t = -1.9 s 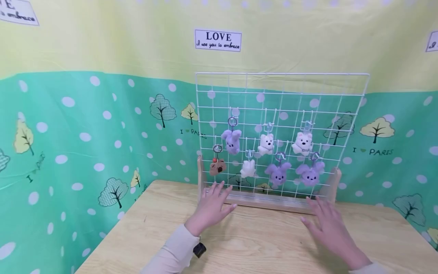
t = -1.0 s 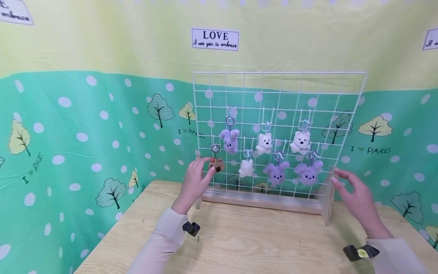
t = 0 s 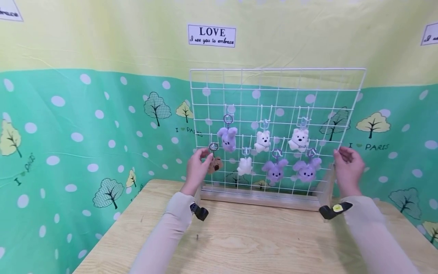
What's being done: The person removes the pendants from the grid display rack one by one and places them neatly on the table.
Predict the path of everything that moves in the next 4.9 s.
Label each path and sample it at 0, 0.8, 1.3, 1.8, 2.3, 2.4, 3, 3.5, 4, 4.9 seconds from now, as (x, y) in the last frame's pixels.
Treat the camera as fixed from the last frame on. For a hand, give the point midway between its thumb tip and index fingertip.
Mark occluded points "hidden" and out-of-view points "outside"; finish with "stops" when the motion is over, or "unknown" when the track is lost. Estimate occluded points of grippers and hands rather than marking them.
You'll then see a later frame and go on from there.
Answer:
brown capybara plush keychain: (216, 165) (216, 164) (217, 164) (215, 164) (214, 171) (213, 174) (205, 202) (205, 222) (207, 222) (208, 220)
left hand: (209, 152) (211, 151) (212, 150) (209, 149) (207, 155) (207, 158) (199, 188) (200, 208) (206, 207) (206, 208)

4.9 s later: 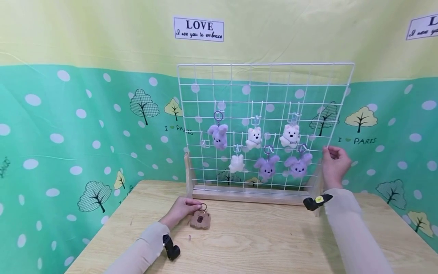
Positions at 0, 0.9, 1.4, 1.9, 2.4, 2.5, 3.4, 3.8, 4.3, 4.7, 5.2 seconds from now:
purple bunny plush keychain: (218, 136) (218, 136) (218, 136) (218, 136) (220, 137) (220, 137) (218, 135) (218, 135) (218, 143) (221, 164) (220, 189)
left hand: (198, 208) (197, 175) (199, 140) (207, 120) (215, 118) (216, 118) (215, 120) (214, 118) (215, 126) (217, 148) (217, 175)

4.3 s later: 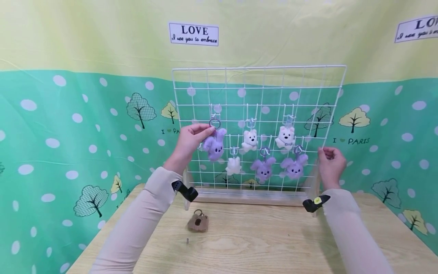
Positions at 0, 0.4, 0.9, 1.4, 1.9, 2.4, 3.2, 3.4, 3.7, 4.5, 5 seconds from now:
purple bunny plush keychain: (214, 145) (218, 166) (217, 191) (215, 217) (217, 231) (221, 225) stops
left hand: (211, 129) (213, 150) (214, 178) (213, 206) (215, 220) (218, 212) (220, 208) (218, 208) (216, 208) (222, 168) (229, 155)

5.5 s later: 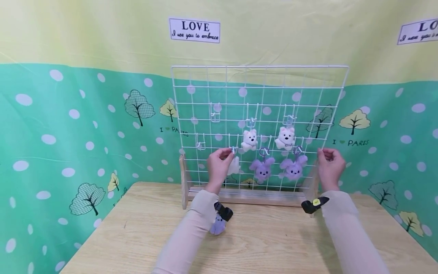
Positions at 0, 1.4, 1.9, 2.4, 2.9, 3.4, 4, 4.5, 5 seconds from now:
white bear plush keychain: (234, 166) (233, 174) (230, 186) (228, 208) (225, 231) (237, 234) (237, 227) (237, 225) (238, 223)
left hand: (231, 152) (231, 159) (228, 173) (225, 196) (223, 218) (236, 221) (237, 210) (236, 209) (236, 202)

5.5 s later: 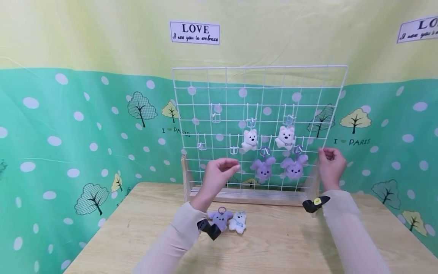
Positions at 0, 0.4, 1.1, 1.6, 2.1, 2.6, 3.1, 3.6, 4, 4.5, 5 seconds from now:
white bear plush keychain: (250, 140) (250, 140) (251, 140) (254, 141) (254, 140) (254, 140) (252, 140) (256, 145) (257, 162) (250, 192) (247, 220)
left hand: (238, 166) (245, 145) (250, 123) (252, 123) (252, 123) (251, 122) (251, 122) (255, 125) (255, 142) (249, 177) (246, 207)

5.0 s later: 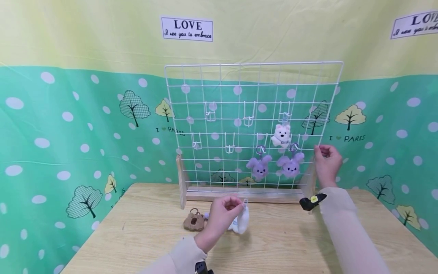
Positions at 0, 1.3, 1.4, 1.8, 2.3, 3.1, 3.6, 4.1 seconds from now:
white bear plush keychain: (243, 219) (254, 224) stops
left hand: (242, 206) (252, 210) (253, 211) (253, 211) (250, 211) (255, 184) (269, 156) (272, 133)

